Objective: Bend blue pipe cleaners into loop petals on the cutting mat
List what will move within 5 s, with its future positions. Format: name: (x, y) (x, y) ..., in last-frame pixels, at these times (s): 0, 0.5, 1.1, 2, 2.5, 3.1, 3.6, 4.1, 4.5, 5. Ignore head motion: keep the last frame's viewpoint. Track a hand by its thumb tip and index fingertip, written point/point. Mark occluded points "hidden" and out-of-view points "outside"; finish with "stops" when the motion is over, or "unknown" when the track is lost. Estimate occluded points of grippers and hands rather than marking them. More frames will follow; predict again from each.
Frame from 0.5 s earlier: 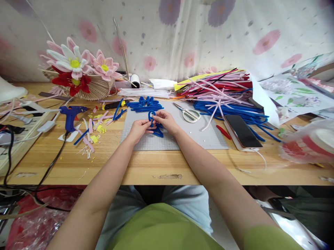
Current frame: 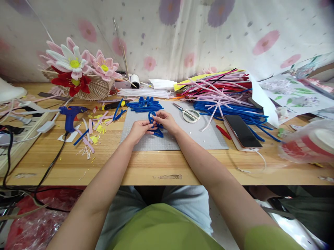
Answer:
blue pipe cleaner: (151, 116) (154, 118) (157, 120) (157, 119) (158, 115) (158, 115) (158, 115) hidden hidden hidden
left hand: (155, 124)/(156, 123) (155, 127)/(157, 126) (158, 128)/(161, 126) (153, 122)/(153, 121) (150, 121)/(151, 120) (145, 112)/(147, 110) (142, 107)/(145, 107) (147, 110)/(149, 110) (148, 111)/(150, 109) (153, 118)/(156, 118)
right hand: (153, 117)/(155, 118) (158, 112)/(154, 112) (157, 112)/(155, 115) (159, 111)/(161, 115) (168, 107)/(164, 112) (168, 108)/(165, 112) (166, 110)/(164, 113) (160, 111)/(160, 107) (158, 111)/(159, 113) (155, 111)/(156, 114)

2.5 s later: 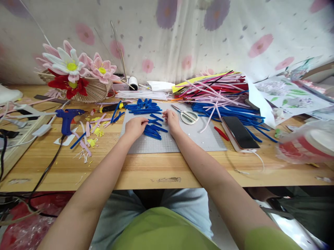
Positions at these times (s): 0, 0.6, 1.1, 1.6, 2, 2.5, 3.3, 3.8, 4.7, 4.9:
blue pipe cleaner: hidden hidden (146, 113) (151, 113) (152, 113) (151, 117) (150, 120) (150, 120) (155, 121) (155, 121)
left hand: (148, 123)/(149, 122) (144, 114)/(145, 112) (140, 109)/(143, 109) (145, 112)/(147, 112) (146, 113)/(148, 111) (151, 121)/(154, 121) (154, 125)/(155, 125) (155, 126)/(155, 126) (158, 127)/(158, 127) (159, 127)/(158, 128)
right hand: (166, 109)/(162, 114) (166, 110)/(163, 114) (164, 112)/(162, 115) (158, 113)/(158, 110) (156, 114)/(157, 115) (153, 113)/(154, 116) (150, 120)/(153, 121) (150, 120)/(153, 121) (154, 116)/(152, 119) (153, 116)/(153, 118)

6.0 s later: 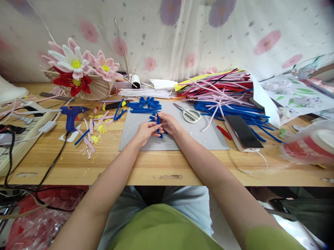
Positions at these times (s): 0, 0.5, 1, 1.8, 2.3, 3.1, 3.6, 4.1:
blue pipe cleaner: hidden hidden hidden (152, 112) (154, 112) (151, 117) (150, 118) (158, 121)
left hand: (161, 125)/(161, 126) (160, 124)/(161, 124) (147, 114)/(146, 113) (148, 109)/(148, 109) (148, 113)/(149, 112) (155, 124)/(156, 125) (156, 126)/(156, 125) (158, 129)/(160, 128)
right hand: (156, 113)/(157, 116) (158, 112)/(160, 114) (170, 105)/(168, 108) (158, 115)/(156, 107) (161, 110)/(161, 112) (153, 119)/(156, 118) (152, 121)/(155, 119) (159, 114)/(153, 114)

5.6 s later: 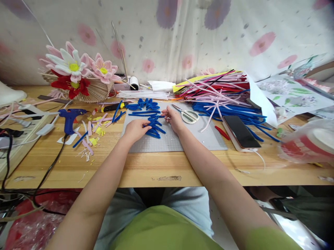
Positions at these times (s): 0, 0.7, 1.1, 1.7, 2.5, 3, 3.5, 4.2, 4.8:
blue pipe cleaner: (141, 115) (146, 113) (155, 113) (150, 117) (151, 118) (150, 118) (152, 118) (158, 121) (159, 122)
left hand: (152, 127)/(152, 124) (140, 114)/(142, 114) (150, 116)/(152, 115) (152, 119)/(154, 120) (156, 126)/(158, 124) (156, 126)/(158, 124) (157, 127)/(158, 126) (161, 131)/(163, 129) (162, 131)/(163, 128)
right hand: (167, 105)/(162, 112) (163, 112)/(161, 111) (161, 111)/(160, 111) (152, 115)/(154, 117) (152, 118)/(154, 120) (151, 119)/(155, 121) (154, 117)/(155, 118) (158, 115)/(155, 116) (158, 115)/(158, 116)

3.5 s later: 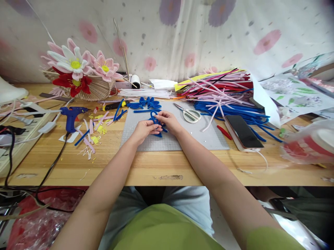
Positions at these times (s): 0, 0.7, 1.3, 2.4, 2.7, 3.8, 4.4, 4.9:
blue pipe cleaner: (154, 117) (160, 120) (161, 121) (159, 117) (159, 117) hidden hidden hidden
blue pipe cleaner: hidden hidden hidden (151, 111) (152, 113) (162, 111) (162, 117) (155, 125)
left hand: (159, 125)/(160, 125) (162, 130)/(165, 127) (164, 129)/(165, 127) (143, 114)/(142, 111) (142, 112)/(141, 112) (153, 119)/(151, 116) (151, 121)/(153, 119) (156, 125)/(158, 126)
right hand: (156, 116)/(157, 116) (160, 113)/(157, 115) (160, 113)/(160, 115) (168, 111)/(166, 110) (167, 113)/(165, 111) (163, 110)/(163, 114) (163, 118)/(163, 122) (153, 120)/(157, 122)

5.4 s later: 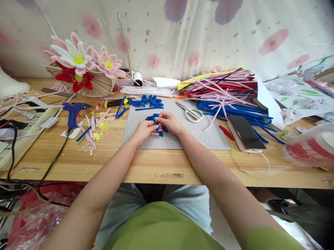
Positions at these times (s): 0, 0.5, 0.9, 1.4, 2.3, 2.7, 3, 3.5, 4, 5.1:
blue pipe cleaner: (156, 122) (156, 121) (156, 118) (159, 119) (160, 121) (160, 118) (160, 115) (161, 115) hidden hidden
blue pipe cleaner: (149, 108) (149, 108) (149, 108) (149, 108) (149, 108) (149, 108) (149, 108) (153, 110) (153, 106) (156, 115)
left hand: (161, 126)/(161, 125) (161, 127)/(160, 126) (160, 126)/(159, 120) (160, 127)/(159, 121) (162, 129)/(160, 122) (161, 125)/(157, 119) (153, 120)/(152, 116) (144, 111)/(144, 110) (144, 107)/(149, 107) (157, 121)/(158, 121)
right hand: (154, 118)/(159, 120) (153, 118)/(159, 121) (160, 111)/(155, 113) (159, 114)/(156, 115) (160, 115)/(162, 116) (161, 113)/(161, 114) (166, 107)/(164, 106) (167, 110)/(166, 109) (163, 112)/(161, 104) (156, 114)/(159, 117)

